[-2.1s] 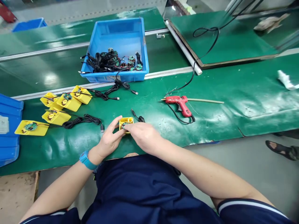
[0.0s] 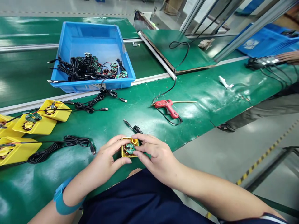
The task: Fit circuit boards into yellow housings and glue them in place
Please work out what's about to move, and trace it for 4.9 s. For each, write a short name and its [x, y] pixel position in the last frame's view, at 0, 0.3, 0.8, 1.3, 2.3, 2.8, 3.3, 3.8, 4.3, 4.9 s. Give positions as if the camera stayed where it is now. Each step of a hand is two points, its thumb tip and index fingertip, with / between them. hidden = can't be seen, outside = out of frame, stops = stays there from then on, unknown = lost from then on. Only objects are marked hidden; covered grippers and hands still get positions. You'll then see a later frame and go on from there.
yellow plastic housing: [130, 147] [130, 147] [129, 146] [131, 143] [131, 141] [132, 142] stops
left hand: [129, 159]/[132, 142] [131, 159]/[133, 143] [129, 151]/[132, 146] [130, 150]/[135, 139] [129, 148]/[133, 137] [129, 153]/[132, 141] [135, 147]/[138, 141] [132, 145]/[134, 145] [131, 148]/[134, 143] [130, 148]/[132, 141]
right hand: [135, 151]/[132, 152] [136, 152]/[132, 155] [138, 151]/[132, 152] [140, 148]/[134, 148] [139, 144]/[132, 143] [137, 146]/[135, 148] [137, 145]/[134, 146] [171, 131]/[168, 128] [143, 159]/[139, 146] [146, 151]/[140, 152]

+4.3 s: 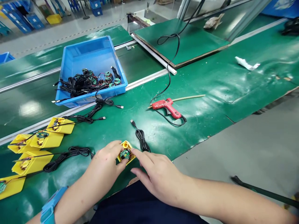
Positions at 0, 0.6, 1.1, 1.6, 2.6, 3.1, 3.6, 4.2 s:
yellow plastic housing: [126, 152] [125, 152] [126, 153] [127, 154] [129, 152] [127, 154] [128, 156] [126, 162]
red hot glue gun: [166, 106] [166, 106] [166, 106] [166, 106] [166, 106] [163, 105] [187, 108] [165, 169]
left hand: [124, 156]/[127, 152] [122, 157]/[125, 149] [123, 159]/[125, 151] [123, 159]/[125, 149] [125, 158]/[127, 151] [125, 158]/[126, 152] [128, 160]/[123, 160] [125, 162]/[120, 166]
right hand: [136, 168]/[131, 154] [137, 160]/[132, 161] [125, 185]/[123, 174] [129, 181]/[126, 167] [138, 172]/[132, 158] [162, 114]/[167, 114] [177, 123]/[179, 120] [164, 187]/[157, 181]

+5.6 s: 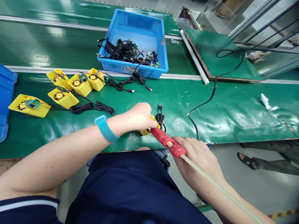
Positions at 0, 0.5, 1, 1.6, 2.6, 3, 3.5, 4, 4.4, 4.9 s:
right hand: [173, 148]/[171, 141] [173, 150]/[170, 140] [174, 149]/[171, 143] [174, 148]/[171, 143] [177, 149]/[172, 142] [176, 149]/[172, 143] [177, 148]/[172, 143] [178, 148]/[173, 143] stops

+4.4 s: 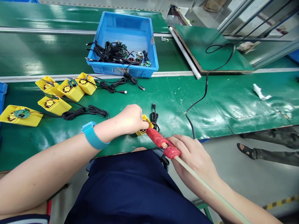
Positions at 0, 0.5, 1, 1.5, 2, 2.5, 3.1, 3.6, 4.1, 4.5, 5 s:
yellow plastic housing: [144, 126] [144, 126] [143, 125] [145, 125] [146, 124] [148, 122] [145, 118] [143, 120] stops
red hot glue gun: [164, 144] [161, 144] [162, 140] [188, 134] [210, 114] [211, 105] stops
left hand: [145, 126]/[140, 127] [145, 127]/[140, 127] [146, 127]/[141, 127] [145, 128]/[141, 127] [143, 127]/[144, 125] [143, 126]/[147, 122] [144, 122]/[146, 117] [139, 126]/[142, 122] [140, 125]/[144, 122] stops
right hand: [171, 148]/[166, 141] [171, 149]/[165, 142] [168, 144]/[163, 143] [183, 142]/[179, 142] [211, 112]/[204, 118] [192, 112]/[192, 108] [151, 122]/[145, 122] [150, 124]/[142, 121] [150, 129]/[145, 124] [150, 128]/[145, 123] [147, 131]/[144, 122]

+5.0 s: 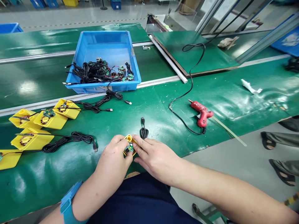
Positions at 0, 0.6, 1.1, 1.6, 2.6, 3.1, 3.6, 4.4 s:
right hand: [135, 157]/[131, 146] [139, 155]/[134, 146] [144, 154]/[139, 156] [183, 172]/[179, 169] [220, 148]/[215, 166] [139, 161]/[138, 147] [143, 154]/[140, 144] [168, 134]/[168, 139]

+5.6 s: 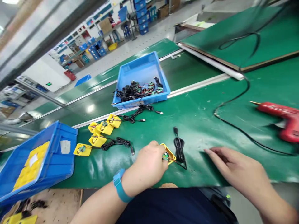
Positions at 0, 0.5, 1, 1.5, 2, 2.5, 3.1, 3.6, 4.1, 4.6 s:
left hand: [164, 160]/[165, 159] [163, 156]/[166, 158] [161, 156]/[165, 157] [162, 157]/[165, 158] [162, 157]/[165, 158] [162, 157]/[165, 158] [164, 156]/[166, 157] [164, 156]/[166, 157] [165, 164]/[166, 154] [162, 167]/[159, 153]
right hand: [208, 154]/[210, 153] [173, 175]/[171, 157] [169, 172]/[169, 156] [170, 173]/[170, 156] [172, 169]/[171, 158] [171, 170]/[171, 157] [172, 172]/[169, 157] [171, 170]/[169, 156] [173, 171]/[170, 155] [175, 172]/[170, 156]

